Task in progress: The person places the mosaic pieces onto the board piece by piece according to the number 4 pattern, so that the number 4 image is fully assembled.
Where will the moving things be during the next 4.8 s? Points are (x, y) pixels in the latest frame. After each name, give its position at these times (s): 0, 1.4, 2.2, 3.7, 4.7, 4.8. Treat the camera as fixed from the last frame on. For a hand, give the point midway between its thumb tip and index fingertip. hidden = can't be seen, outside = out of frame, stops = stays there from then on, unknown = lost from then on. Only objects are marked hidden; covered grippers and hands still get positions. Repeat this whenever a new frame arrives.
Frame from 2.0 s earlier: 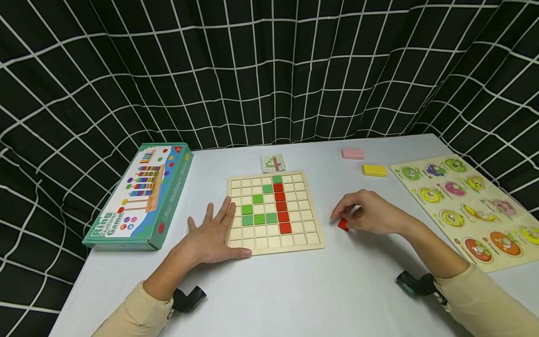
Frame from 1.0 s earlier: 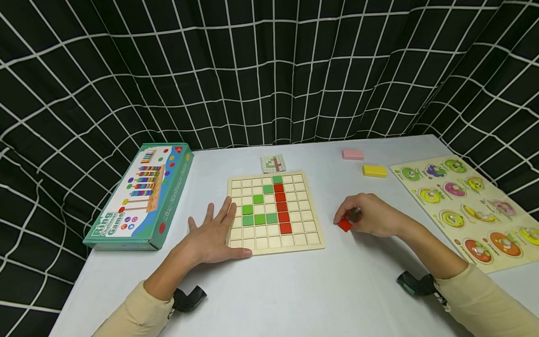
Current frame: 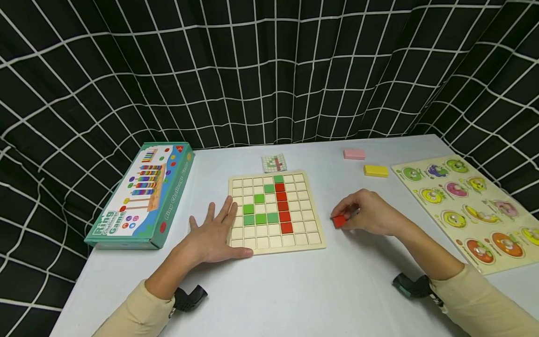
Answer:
red square mosaic tile: (339, 221) (302, 229) (292, 237) stops
right hand: (344, 224) (308, 232) (300, 240) (298, 239) (326, 221) (330, 220)

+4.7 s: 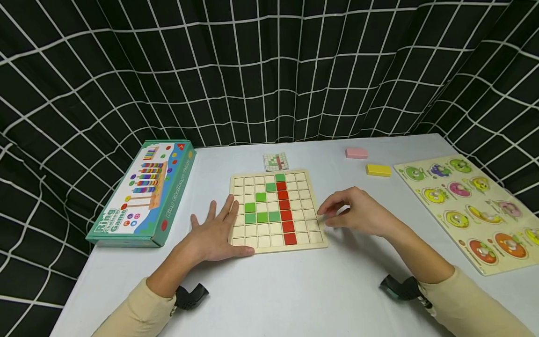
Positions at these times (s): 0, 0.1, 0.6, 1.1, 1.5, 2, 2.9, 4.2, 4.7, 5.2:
red square mosaic tile: (367, 216) (367, 216) (367, 216) (367, 216) (366, 216) (366, 215) (362, 211) (342, 207) (324, 208) (309, 212)
right hand: (328, 221) (332, 219) (347, 211) (363, 209) (369, 212) (370, 217) (367, 214) (346, 209) (330, 210) (315, 214)

